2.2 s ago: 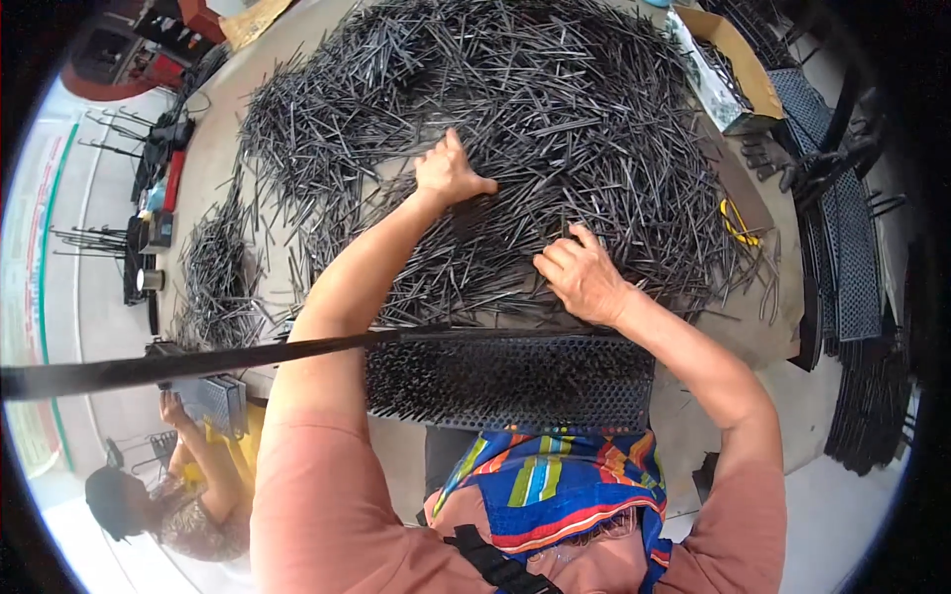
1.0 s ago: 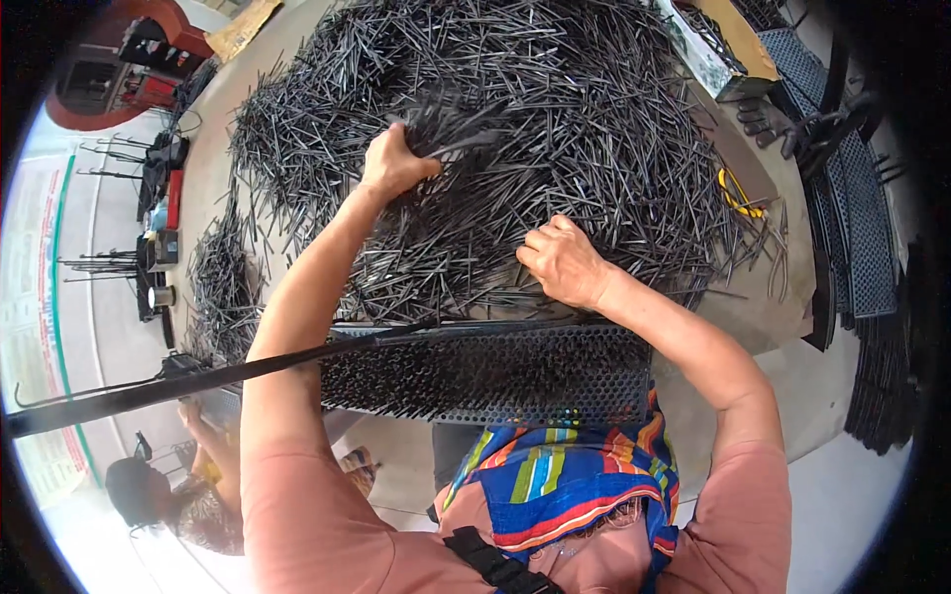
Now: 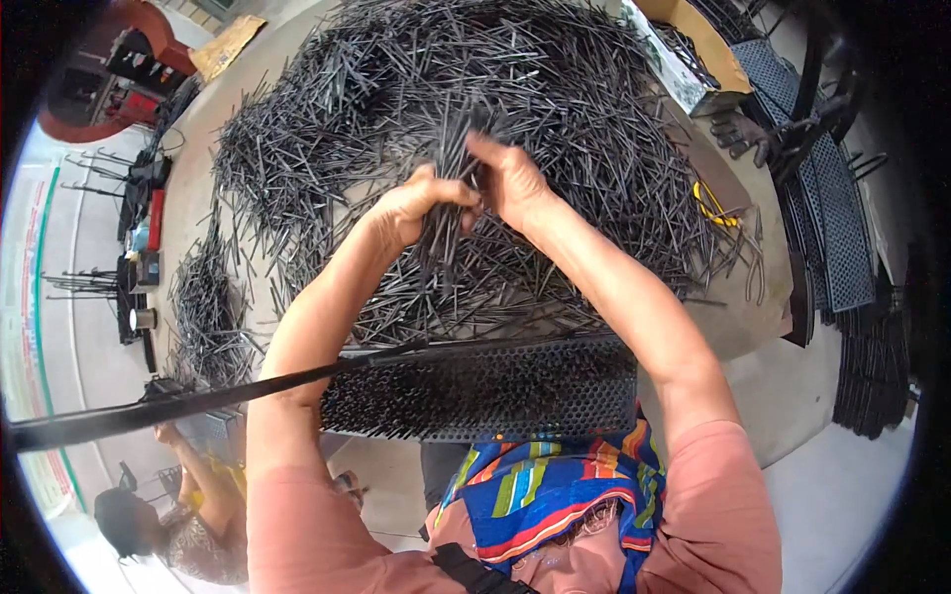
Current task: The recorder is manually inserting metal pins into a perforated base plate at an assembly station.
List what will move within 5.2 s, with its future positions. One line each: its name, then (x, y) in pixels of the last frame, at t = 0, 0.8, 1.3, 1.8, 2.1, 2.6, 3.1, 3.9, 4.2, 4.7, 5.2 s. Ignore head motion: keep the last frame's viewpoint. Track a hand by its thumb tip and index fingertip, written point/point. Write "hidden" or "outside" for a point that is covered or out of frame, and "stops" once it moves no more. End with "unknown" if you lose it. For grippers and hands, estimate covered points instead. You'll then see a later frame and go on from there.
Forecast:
bundle of dark metal pins: (449, 196) (394, 231) (371, 183) (445, 208) (429, 236) (442, 467) (549, 481) (546, 462) (549, 461) (554, 450) (551, 448)
left hand: (475, 197)/(477, 190) (369, 181)/(372, 184) (381, 166)/(384, 153) (431, 225)/(446, 199) (407, 268)/(409, 242) (463, 493)/(462, 483) (566, 489)/(571, 482) (566, 464)/(567, 459) (568, 465)/(568, 462) (569, 458)/(571, 456) (570, 453)/(571, 441)
right hand: (469, 137)/(452, 155) (435, 219)/(429, 193) (438, 157)/(395, 168) (480, 145)/(454, 169) (487, 128)/(477, 136) (541, 405)/(531, 357) (589, 459)/(576, 453) (603, 432)/(602, 432) (619, 388)/(620, 382) (587, 384)/(588, 379) (592, 377)/(588, 366)

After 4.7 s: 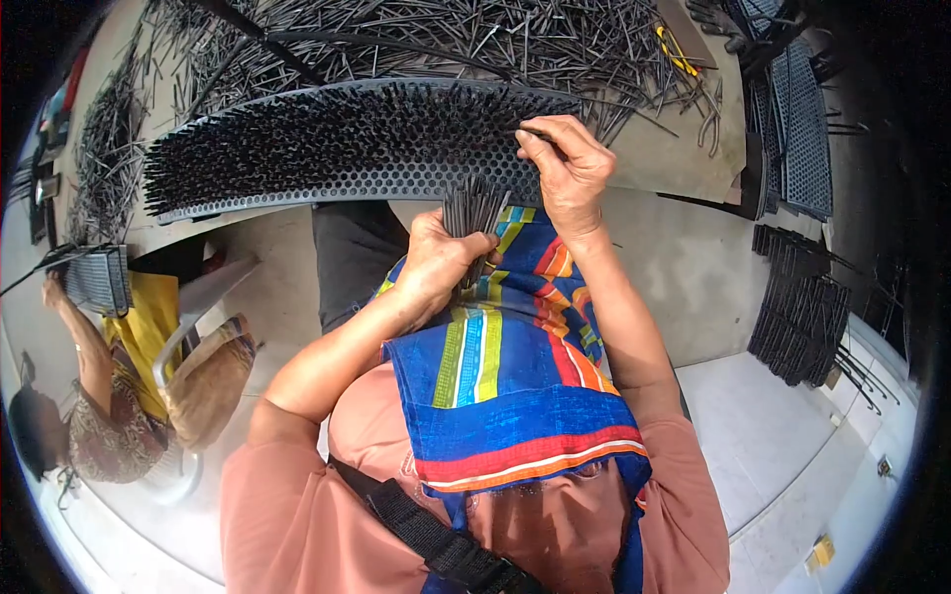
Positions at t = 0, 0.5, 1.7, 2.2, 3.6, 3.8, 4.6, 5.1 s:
bundle of dark metal pins: (474, 227) (471, 223) (473, 219) (485, 222) (490, 217) (491, 218) (501, 218) (505, 217)
left hand: (494, 240)/(496, 236) (495, 230)/(496, 217) (496, 227)/(501, 221) (512, 229)/(515, 216) (516, 226)/(523, 219) (517, 227)/(523, 216) (521, 226)/(527, 219) (526, 228)/(531, 220)
right hand: (524, 134)/(525, 126) (529, 129)/(525, 111) (543, 134)/(547, 122) (516, 199)/(518, 196) (560, 143)/(564, 131) (547, 176)/(551, 168) (604, 135)/(611, 131) (591, 131)/(596, 123)

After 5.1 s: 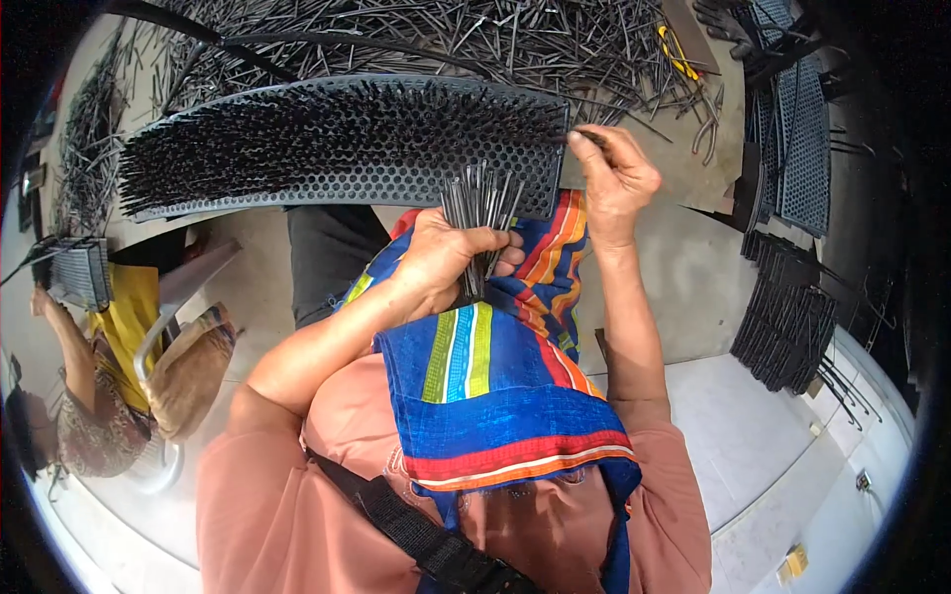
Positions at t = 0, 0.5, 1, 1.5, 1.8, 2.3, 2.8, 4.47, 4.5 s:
bundle of dark metal pins: (481, 223) (482, 226) (477, 226) (481, 233) (472, 232) (453, 264) (454, 235) stops
left hand: (502, 236)/(509, 227) (505, 237)/(512, 227) (502, 234)/(509, 232) (504, 245)/(514, 229) (500, 240)/(507, 230) (470, 280)/(478, 278) (477, 246)/(482, 242) (480, 242)/(486, 229) (478, 240)/(483, 228)
right hand: (579, 136)/(585, 128) (566, 160)/(579, 139) (566, 147)/(569, 141) (521, 207)/(524, 206) (525, 202)/(529, 201) (585, 148)/(592, 141) (553, 155)/(557, 149) (478, 217)/(483, 214) (481, 213)/(486, 211)

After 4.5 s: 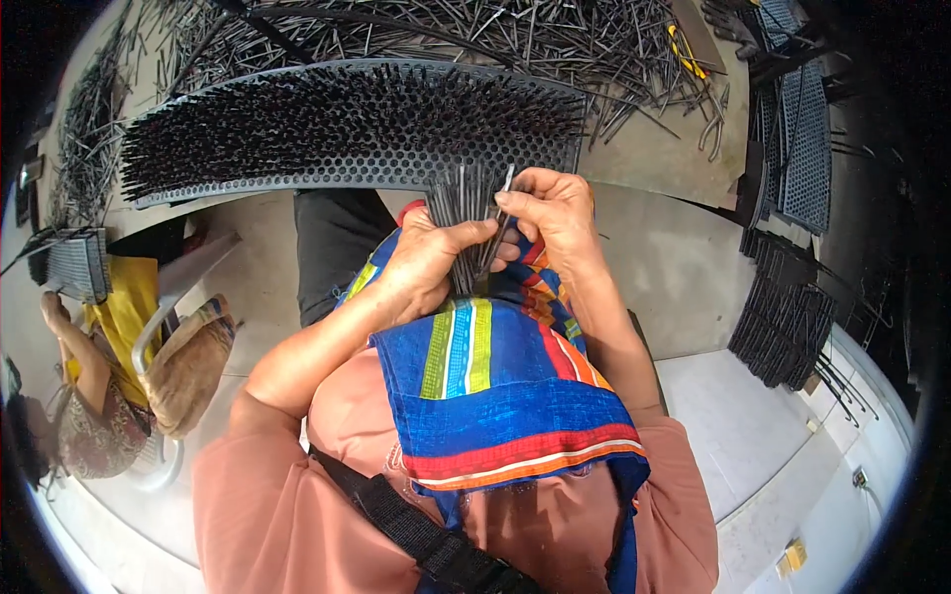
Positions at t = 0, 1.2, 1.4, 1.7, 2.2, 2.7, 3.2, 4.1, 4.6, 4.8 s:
bundle of dark metal pins: (467, 223) (465, 220) (466, 219) (470, 217) (478, 227) (463, 231) (470, 224) (471, 247) (473, 238) (472, 237)
left hand: (494, 227)/(499, 215) (489, 223)/(497, 223) (489, 222)/(497, 222) (492, 219)/(499, 220) (503, 229)/(509, 216) (486, 234)/(492, 229) (491, 228)/(498, 222) (489, 257)/(495, 250) (495, 243)/(499, 239) (492, 240)/(498, 237)
right hand: (497, 201)/(502, 199) (546, 135)/(553, 129) (544, 135)/(548, 126) (541, 136)/(538, 122) (506, 197)/(511, 196) (579, 135)/(586, 133) (562, 145)/(564, 139) (607, 152)/(614, 148) (600, 148)/(607, 146) (583, 146)/(591, 141)

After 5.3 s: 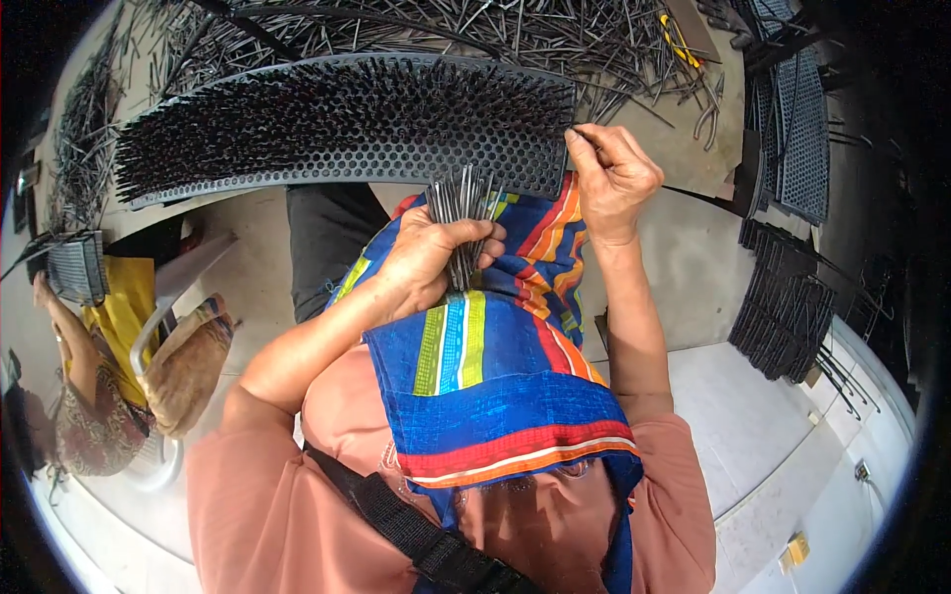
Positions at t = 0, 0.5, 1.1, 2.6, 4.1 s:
bundle of dark metal pins: (462, 223) (466, 223) (440, 220) (442, 223) (460, 220)
left hand: (486, 224)/(490, 221) (494, 225)/(499, 214) (462, 215)/(463, 208) (467, 219)/(474, 206) (483, 217)/(487, 209)
right hand: (574, 132)/(580, 127) (501, 201)/(498, 193) (527, 126)/(530, 118) (465, 201)/(467, 199) (486, 184)/(492, 180)

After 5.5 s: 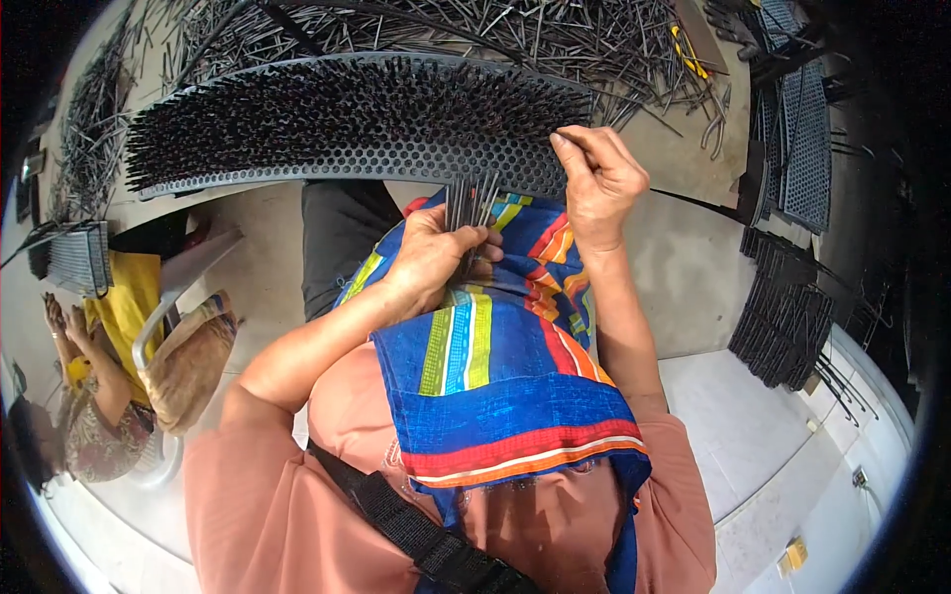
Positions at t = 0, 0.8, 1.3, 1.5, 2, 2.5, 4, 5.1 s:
bundle of dark metal pins: (468, 226) (450, 222) (452, 223) (451, 219) (450, 219) (457, 208) (466, 232) (490, 217)
left hand: (483, 229)/(490, 224) (466, 225)/(473, 215) (473, 223)/(475, 214) (474, 221)/(476, 211) (470, 215)/(475, 208) (472, 203)/(478, 197) (481, 240)/(486, 230) (503, 220)/(513, 212)
right hand: (560, 138)/(565, 133) (542, 135)/(545, 125) (511, 141)/(513, 129) (506, 152)/(509, 141) (562, 139)/(564, 133) (530, 145)/(535, 133) (558, 150)/(563, 141) (586, 147)/(592, 141)

